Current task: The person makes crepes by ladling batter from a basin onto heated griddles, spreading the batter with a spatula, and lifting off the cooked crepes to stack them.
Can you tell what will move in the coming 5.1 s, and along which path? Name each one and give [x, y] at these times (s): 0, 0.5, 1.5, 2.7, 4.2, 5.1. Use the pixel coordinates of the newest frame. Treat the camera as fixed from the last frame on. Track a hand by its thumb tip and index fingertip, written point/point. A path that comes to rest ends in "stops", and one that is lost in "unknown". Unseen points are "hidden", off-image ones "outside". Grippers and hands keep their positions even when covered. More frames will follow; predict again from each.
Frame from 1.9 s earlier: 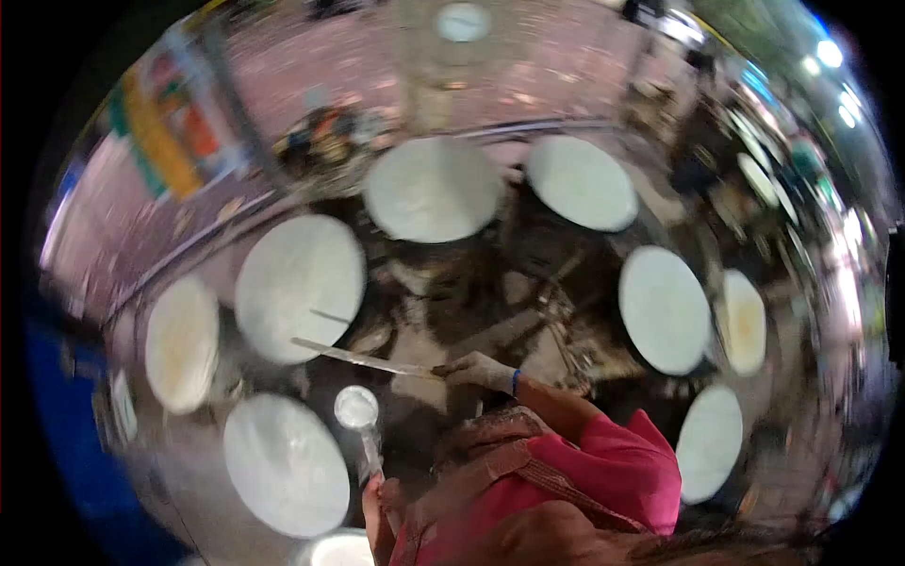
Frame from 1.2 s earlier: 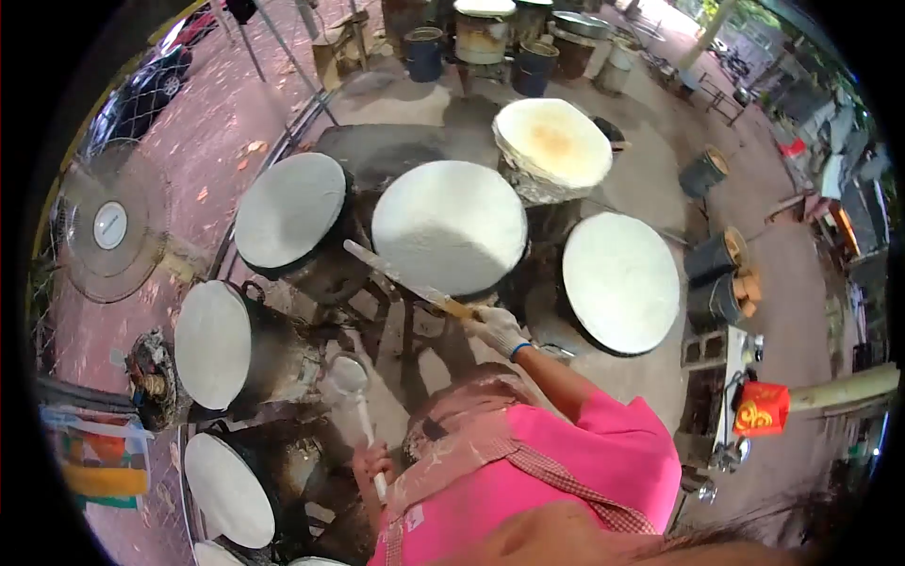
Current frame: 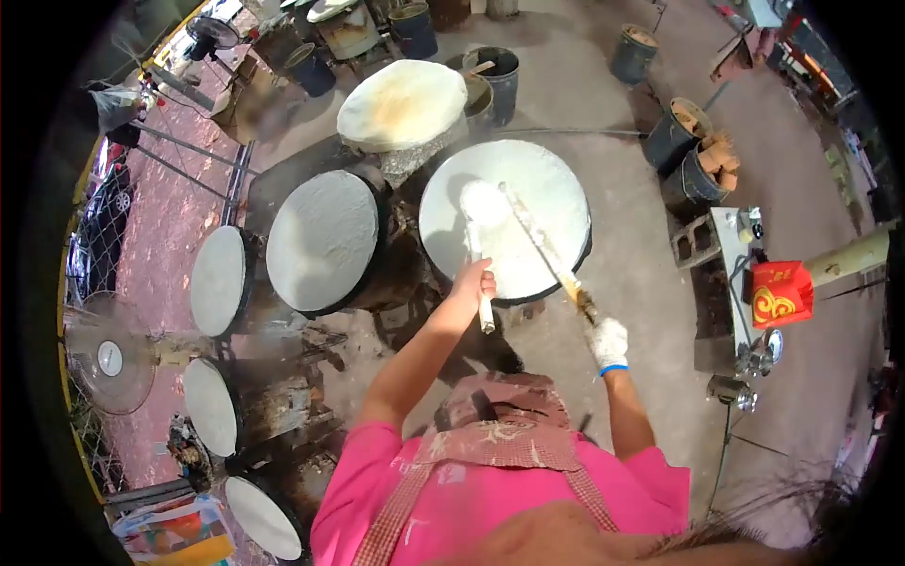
metal ladle with white handle: [477, 238] [466, 248] [382, 367] [269, 489] outside outside
long flat wooden spatula: [544, 249] [535, 250] [538, 245] [178, 369] outside outside
large thin round crepe: [209, 406] [209, 406] [209, 406] [209, 406] [197, 509] outside
left hand: [490, 261]/[480, 256] [479, 267]/[468, 277] [380, 394]/[383, 404] [283, 495]/[286, 500] outside outside
right hand: [580, 318]/[586, 310] [568, 319]/[572, 313] [566, 317]/[572, 311] [211, 370]/[212, 363] [178, 547]/[174, 542] outside

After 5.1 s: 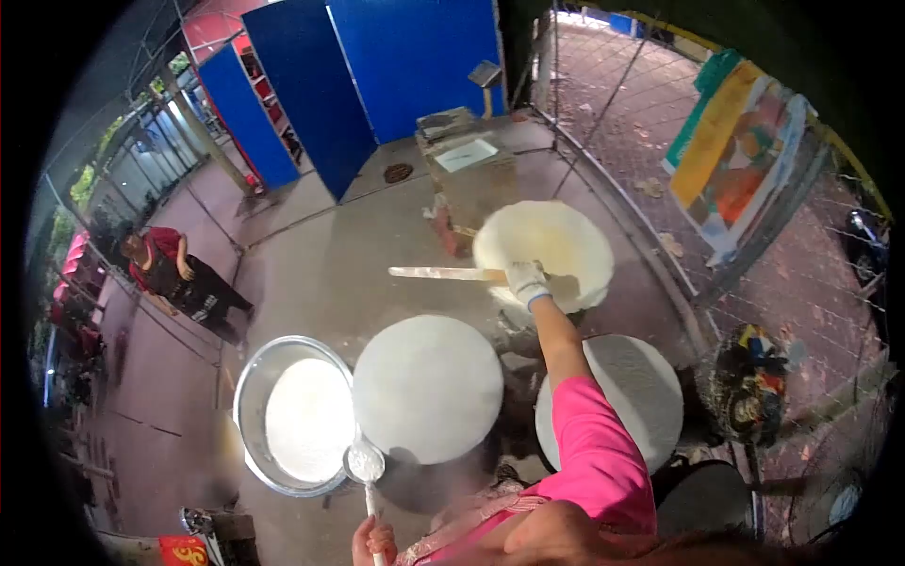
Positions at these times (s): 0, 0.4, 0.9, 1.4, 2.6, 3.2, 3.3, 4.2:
metal ladle with white handle: [369, 488] [327, 497] [304, 464] [305, 470] [207, 430] outside outside [711, 494]
long flat wooden spatula: [452, 273] [415, 279] [314, 448] [319, 476] [297, 483] outside outside [715, 541]
left hand: [370, 514]/[381, 513] [331, 523]/[338, 521] [304, 480]/[307, 482] [304, 476]/[307, 481] [209, 462]/[214, 452] outside outside [676, 509]/[699, 491]
right hand: [509, 276]/[514, 269] [457, 308]/[470, 297] [337, 444]/[345, 438] [338, 496]/[356, 494] [326, 537]/[336, 538] outside outside outside

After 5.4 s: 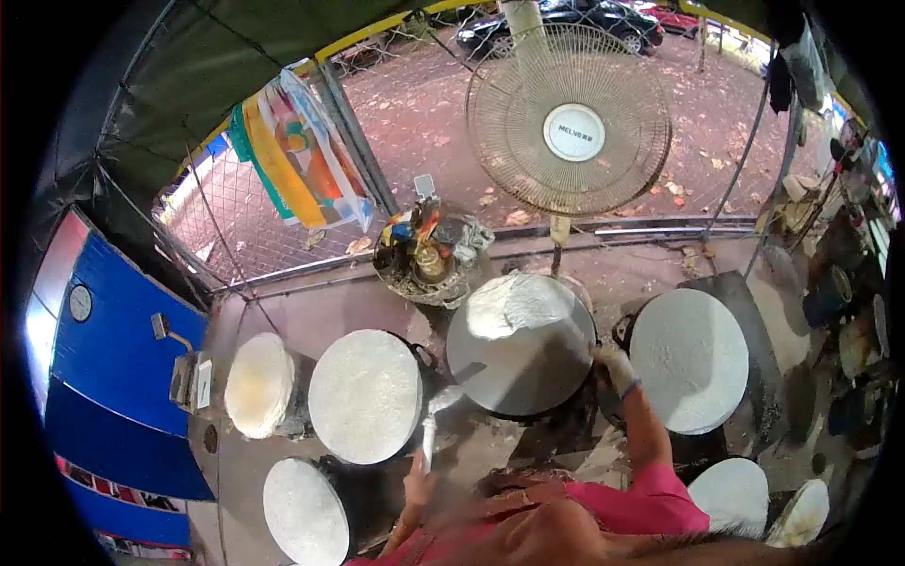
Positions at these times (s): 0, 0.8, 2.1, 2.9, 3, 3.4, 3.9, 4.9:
metal ladle with white handle: [430, 424] [427, 468] [404, 505] [361, 524] [361, 523] [381, 513] [431, 499] [407, 499]
long flat wooden spatula: [583, 328] [541, 309] [580, 419] [512, 427] [539, 407] [561, 390] [545, 387] [534, 384]
left hand: [432, 470]/[418, 447] [441, 503]/[427, 492] [417, 540]/[405, 522] outside outside [383, 559]/outside [425, 538]/[416, 548] [410, 532]/[403, 538]
right hand: [589, 355]/[584, 358] [573, 322]/[576, 330] [644, 456]/[644, 448] [522, 465]/[530, 459] [547, 458]/[554, 452] [567, 438]/[572, 436] [556, 436]/[562, 434] [556, 434]/[557, 428]

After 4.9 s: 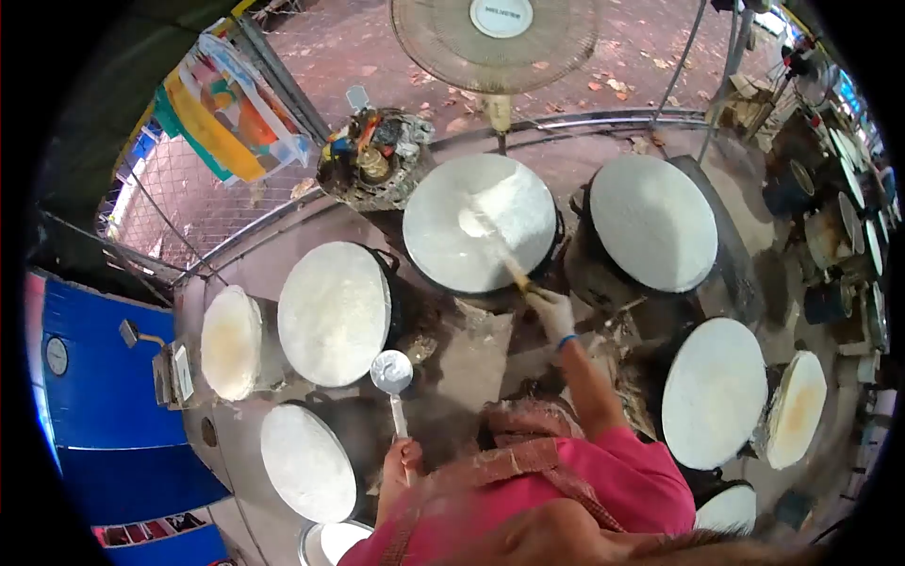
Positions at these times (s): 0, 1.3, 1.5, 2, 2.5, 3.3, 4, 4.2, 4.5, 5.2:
metal ladle with white handle: [396, 403] [430, 340] [427, 353] [398, 470] [375, 486] [386, 477] [401, 473] [410, 470] [427, 481] [398, 490]
long flat wooden spatula: [499, 249] [495, 294] [502, 273] [437, 306] [427, 340] [433, 340] [393, 352] [375, 384] [370, 391] [211, 296]
large thin round crepe: [334, 313] [334, 313] [334, 313] [334, 313] [334, 313] [334, 313] [334, 313] [334, 313] [331, 315] [265, 286]
left hand: [408, 441]/[403, 449] [430, 364]/[429, 385] [428, 391]/[427, 414] [411, 487]/[413, 504] [386, 506]/[384, 498] [402, 493]/[402, 495] [419, 490]/[424, 502] [431, 489]/[438, 503] [450, 495]/[445, 488] [418, 505]/[425, 518]
right hand: [533, 297]/[532, 293] [548, 356]/[551, 337] [555, 335]/[562, 325] [498, 341]/[497, 328] [492, 377]/[497, 364] [514, 338]/[506, 329] [458, 312]/[445, 296] [397, 317]/[381, 315] [369, 316]/[361, 316] [269, 243]/[257, 234]

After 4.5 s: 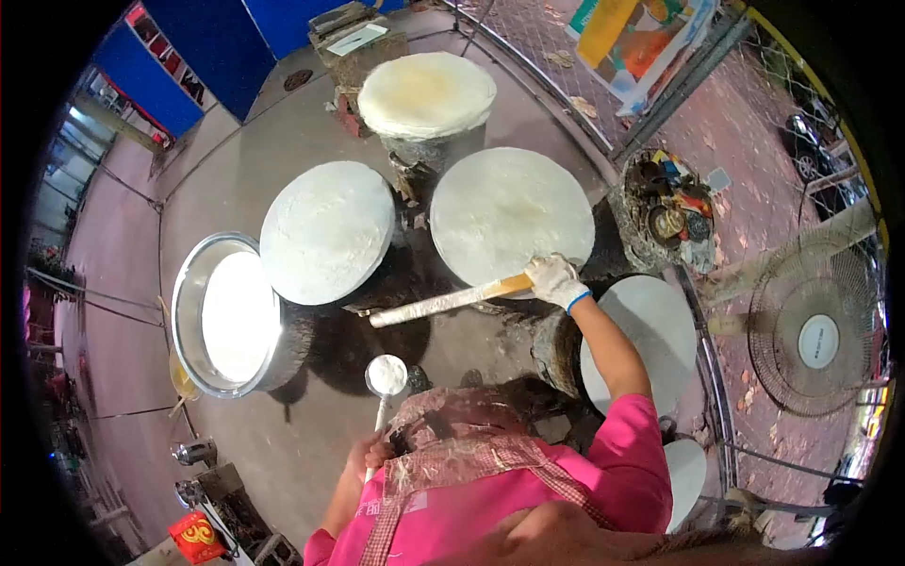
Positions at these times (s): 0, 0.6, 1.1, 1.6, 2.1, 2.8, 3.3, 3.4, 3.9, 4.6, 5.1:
metal ladle with white handle: [383, 402] [361, 378] [312, 351] [306, 339] [297, 325] [241, 368] [190, 378] [142, 359] [67, 336] [306, 342] [521, 200]
long flat wooden spatula: [452, 300] [507, 79] [382, 35] [512, 35] [488, 64] [232, 329] [222, 350] [194, 334] [130, 276] [391, 386] [561, 282]
large thin round crepe: [512, 221] [533, 144] [490, 90] [433, 80] [426, 95] stops
left hand: [378, 430]/[386, 426] [354, 404]/[345, 420] [310, 384]/[309, 388] [311, 369]/[311, 384] [300, 359]/[308, 346] [247, 377]/[248, 382] [185, 364]/[183, 377] [146, 361]/[146, 374] [84, 365]/[86, 357] [298, 337]/[297, 349] [510, 222]/[506, 214]
right hand: [537, 281]/[532, 269] [598, 152]/[604, 135] [475, 16]/[479, 13] [495, 63]/[494, 64] [476, 104]/[489, 108] [245, 308]/[251, 299] [241, 366]/[256, 359] [219, 356]/[230, 346] [182, 318]/[188, 313] [439, 439]/[437, 428] [559, 360]/[574, 351]

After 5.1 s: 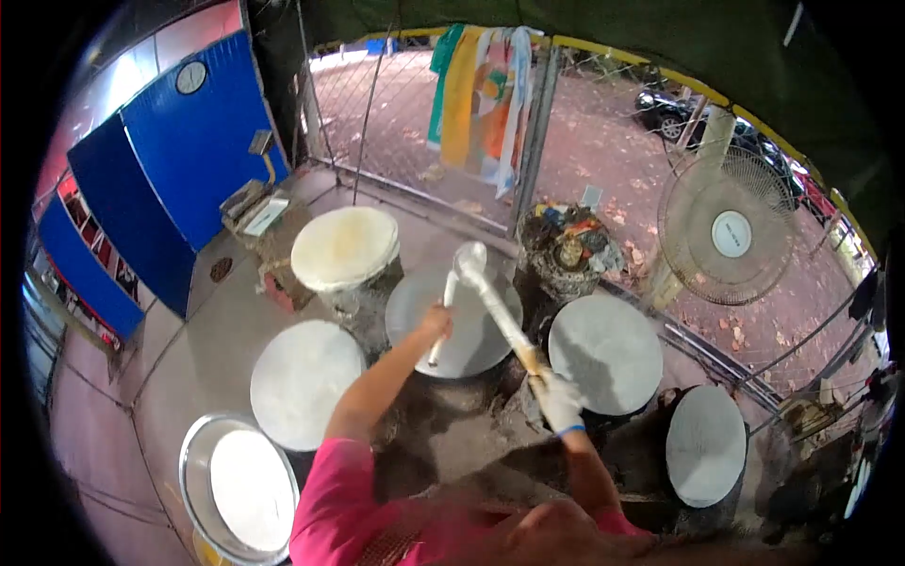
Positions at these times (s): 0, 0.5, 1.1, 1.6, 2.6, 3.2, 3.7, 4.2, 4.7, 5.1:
metal ladle with white handle: [451, 290] [427, 258] [368, 363] [372, 368] [374, 417] [370, 438] [374, 449] [366, 468] [345, 477] [338, 490]
long flat wooden spatula: [506, 325] [493, 305] [441, 295] [505, 303] [455, 306] [435, 282] [429, 305] [433, 327] [451, 388] [452, 374]
left hand: [450, 309]/[446, 306] [423, 297]/[417, 266] [359, 409]/[356, 384] [367, 413]/[359, 388] [382, 447]/[370, 437] [391, 476]/[369, 458] [400, 492]/[373, 474] [387, 509]/[364, 493] [345, 513]/[342, 492] [341, 536]/[338, 510]
right hand: [537, 379]/[544, 368] [510, 347]/[514, 343] [465, 340]/[471, 337] [497, 330]/[495, 330] [508, 323]/[504, 326] [490, 297]/[492, 300] [488, 301]/[493, 305] [498, 314]/[503, 316] [472, 427]/[476, 422] [456, 421]/[463, 416]

